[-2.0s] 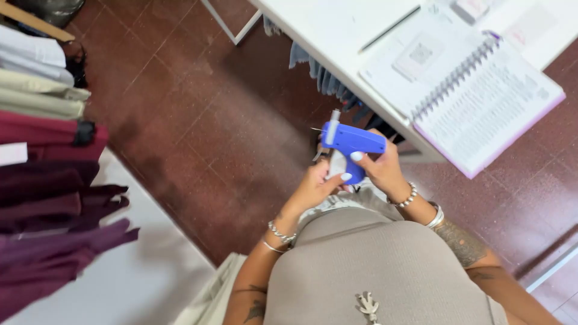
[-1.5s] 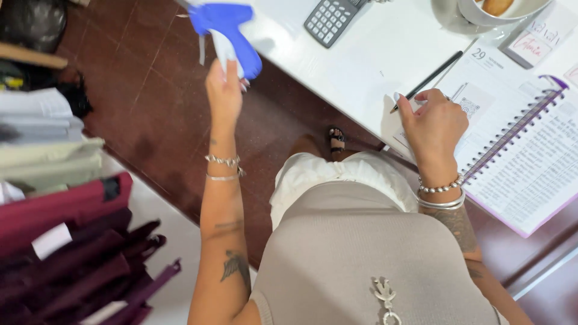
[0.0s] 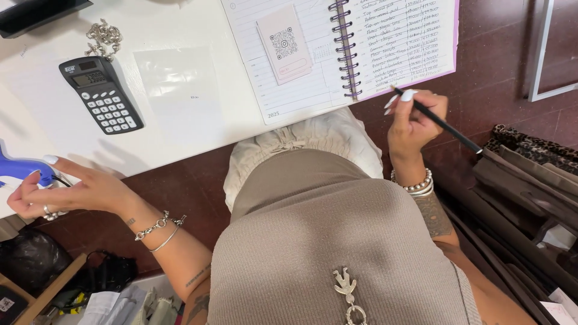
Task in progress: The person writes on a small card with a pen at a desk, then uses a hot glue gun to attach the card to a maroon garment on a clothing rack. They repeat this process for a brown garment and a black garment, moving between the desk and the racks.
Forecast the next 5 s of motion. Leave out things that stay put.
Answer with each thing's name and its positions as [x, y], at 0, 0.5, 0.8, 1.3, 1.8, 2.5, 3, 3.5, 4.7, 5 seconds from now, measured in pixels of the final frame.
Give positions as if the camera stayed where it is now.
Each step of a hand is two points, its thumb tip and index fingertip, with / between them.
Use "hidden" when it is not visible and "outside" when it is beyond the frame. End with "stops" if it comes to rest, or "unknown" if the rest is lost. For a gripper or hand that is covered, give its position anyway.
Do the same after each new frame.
black pen: [438, 121] [478, 120] [426, 120] [407, 103] [404, 104] [408, 124] [320, 137] [307, 141] [247, 186] [232, 181]
spiral planner notebook: [345, 45] [345, 45] [345, 45] [340, 34] [341, 30] [339, 26] [329, 24] [330, 29] [314, 56] [314, 56]
stack of pink QR cards: [284, 45] [284, 45] [284, 45] [286, 41] [291, 40] [281, 45] [234, 110] [246, 144] [250, 147] [258, 138]
left hand: [47, 167]/[47, 178] [136, 123]/[112, 127] [278, 77]/[253, 44] [302, 83]/[264, 16] [302, 80]/[275, 14] [286, 65]/[266, 22] [241, 122]/[199, 78] [256, 165]/[225, 113] [258, 138]/[276, 125] [273, 132]/[288, 120]
right hand: [409, 93]/[413, 97] [464, 85]/[464, 88] [438, 92]/[454, 78] [390, 82]/[443, 68] [390, 83]/[441, 66] [397, 89]/[438, 85] [308, 97]/[306, 88] [304, 108]/[300, 101] [253, 161]/[257, 133] [248, 177]/[235, 130]

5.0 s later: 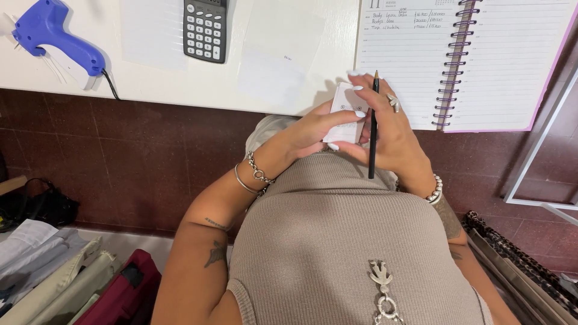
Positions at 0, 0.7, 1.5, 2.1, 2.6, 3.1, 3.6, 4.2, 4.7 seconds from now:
black pen: [374, 125] [374, 122] [384, 126] [396, 135] [400, 132] [399, 135] [401, 136] [405, 133] [429, 97]
stack of pink QR cards: [347, 114] [348, 110] [348, 116] [357, 123] [359, 121] [356, 121] [360, 123] [363, 121] [403, 84]
left hand: [360, 115]/[370, 112] [337, 93]/[367, 106] [338, 108]/[362, 103] [345, 114]/[373, 103] [346, 118]/[371, 98] [341, 120]/[366, 99] [349, 123]/[373, 102] [353, 122]/[372, 99] [293, 100]/[300, 86]
right hand: [331, 142]/[355, 91] [327, 144]/[355, 86] [334, 149]/[367, 92] [345, 155]/[380, 104] [351, 154]/[386, 100] [348, 158]/[387, 100] [351, 157]/[386, 106] [356, 154]/[386, 104] [398, 112]/[419, 61]

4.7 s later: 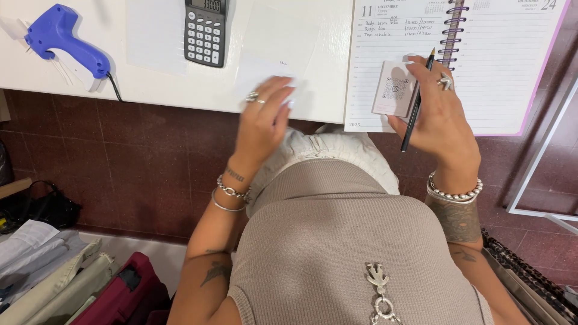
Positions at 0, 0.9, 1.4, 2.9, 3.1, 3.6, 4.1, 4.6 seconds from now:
black pen: [418, 100] [371, 129] [314, 122] [298, 93] [298, 93] [299, 93] [300, 94] [304, 96]
white label sheet: [275, 58] [275, 58] [271, 53] [264, 34] stops
left hand: [287, 103]/[294, 89] [267, 101]/[271, 83] [274, 83]/[267, 53] [268, 79]/[271, 45] stops
right hand: [389, 115]/[408, 66] [352, 113]/[336, 93] [288, 94]/[291, 98] [271, 68]/[279, 76] [270, 65]/[283, 91] [271, 67]/[280, 74] [272, 67]/[283, 78] [280, 71]/[286, 77]

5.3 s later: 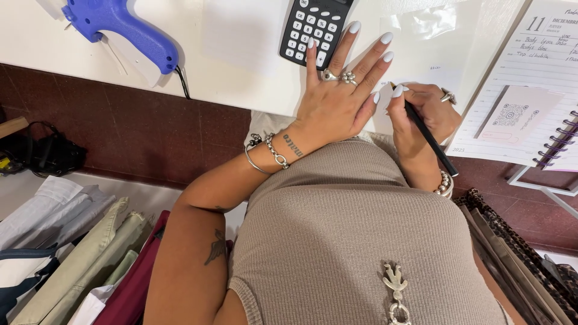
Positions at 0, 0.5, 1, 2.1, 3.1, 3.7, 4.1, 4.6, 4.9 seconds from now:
black pen: [424, 129] [423, 129] [431, 129] [430, 128] [434, 128] [435, 128] [436, 128] [450, 127] [448, 126]
right hand: [398, 87]/[403, 99] [399, 88]/[403, 100] [410, 90]/[411, 99] [412, 89]/[414, 102] [416, 91]/[406, 105] [418, 92]/[415, 101] [419, 94]/[414, 104] [430, 89]/[425, 103] [430, 91]/[427, 97]

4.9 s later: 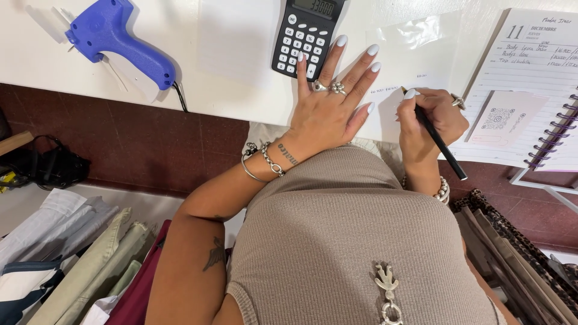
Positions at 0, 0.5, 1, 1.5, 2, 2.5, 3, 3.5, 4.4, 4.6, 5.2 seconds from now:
black pen: [433, 133] [434, 134] [434, 133] [435, 134] [436, 133] [438, 133] [439, 133] [460, 92] [449, 54] stops
white label sheet: [408, 76] [408, 76] [410, 75] [411, 75] [411, 74] [412, 74] [415, 74] [419, 93] [408, 123] [406, 120] [402, 139]
left hand: [370, 107]/[378, 65] [371, 105]/[378, 65] [370, 106]/[377, 66] [370, 106]/[377, 66] [371, 105]/[378, 65] [372, 105]/[379, 64] [372, 105]/[379, 65] [368, 108]/[376, 77] [356, 107]/[372, 95] [367, 130]/[374, 80] [364, 135]/[374, 110]
right hand: [415, 100]/[413, 106] [414, 94]/[414, 108] [415, 98]/[413, 105] [417, 99]/[416, 107] [418, 99]/[414, 109] [421, 98]/[417, 110] [423, 97]/[418, 110] [448, 112]/[446, 126] [382, 102]/[388, 102] [379, 108]/[384, 101] [372, 118]/[369, 123]

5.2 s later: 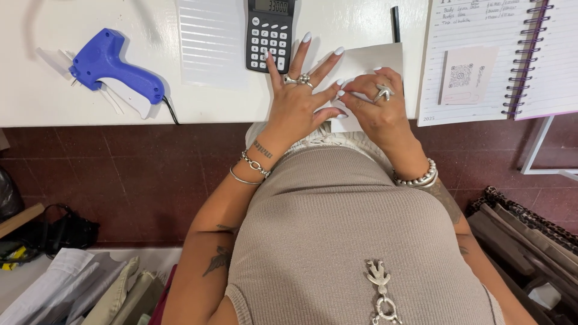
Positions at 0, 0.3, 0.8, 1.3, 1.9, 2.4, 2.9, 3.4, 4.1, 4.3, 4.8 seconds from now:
white label sheet: [365, 85] [367, 90] [369, 89] [376, 80] [376, 109] stops
single pink QR card: hidden hidden hidden hidden [463, 75] [467, 56] [399, 30] [396, 41] [399, 42] [399, 41] [392, 39]
small white price sticker: hidden hidden [340, 92] [413, 105] [482, 112] [472, 76] [438, 74] [384, 75] stops
left hand: [344, 115]/[345, 87] [342, 114]/[344, 90] [344, 114]/[345, 86] [347, 102]/[341, 60] [449, 83]/[454, 48] [457, 44]/[456, 14] [377, 50]/[391, 14] [364, 68]/[387, 32] [366, 73]/[393, 35] [370, 75]/[394, 34] [367, 78]/[383, 27]
right hand: [344, 93]/[342, 96] [338, 99]/[344, 103] [343, 93]/[344, 99] [428, 97]/[435, 98] [491, 107]/[503, 106] [487, 75]/[505, 65] [447, 66]/[468, 59] [392, 74]/[403, 70] [393, 72]/[400, 73] [397, 74]/[401, 74] [405, 68]/[436, 54]

